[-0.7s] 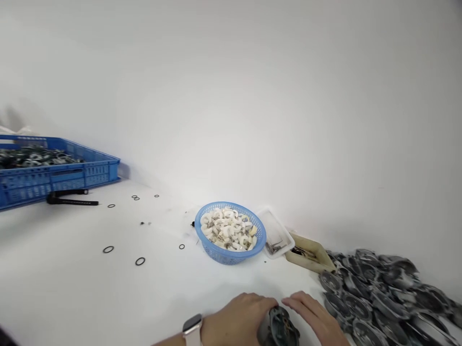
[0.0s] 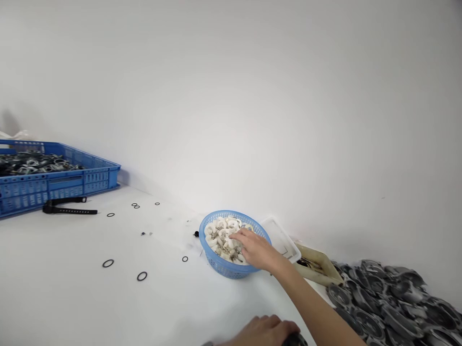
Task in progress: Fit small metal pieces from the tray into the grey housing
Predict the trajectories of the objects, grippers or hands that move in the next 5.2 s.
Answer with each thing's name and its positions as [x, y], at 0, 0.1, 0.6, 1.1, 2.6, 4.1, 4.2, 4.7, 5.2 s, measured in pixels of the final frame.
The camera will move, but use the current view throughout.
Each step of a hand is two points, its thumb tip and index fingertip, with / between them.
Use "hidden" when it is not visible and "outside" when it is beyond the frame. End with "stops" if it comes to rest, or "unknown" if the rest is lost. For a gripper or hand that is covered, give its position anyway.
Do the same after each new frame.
grey metal housing: [295, 340] [292, 340] outside outside outside outside stops
white plastic float: hidden hidden [286, 287] hidden outside [295, 344] stops
left hand: outside/[298, 330] outside/[293, 327] outside/[297, 336] outside/[289, 339] outside/[295, 336] outside/[303, 339] stops
right hand: [246, 247]/[231, 240] [245, 247]/[229, 242] [289, 298]/[275, 277] unknown

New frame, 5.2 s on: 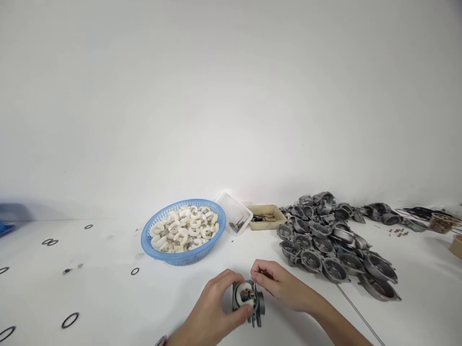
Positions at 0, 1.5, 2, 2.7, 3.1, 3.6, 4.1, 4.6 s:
right hand: [251, 272]/[258, 284] [260, 301]/[241, 275] [262, 301]/[241, 274] [265, 302]/[243, 278] [263, 299]/[243, 279] stops

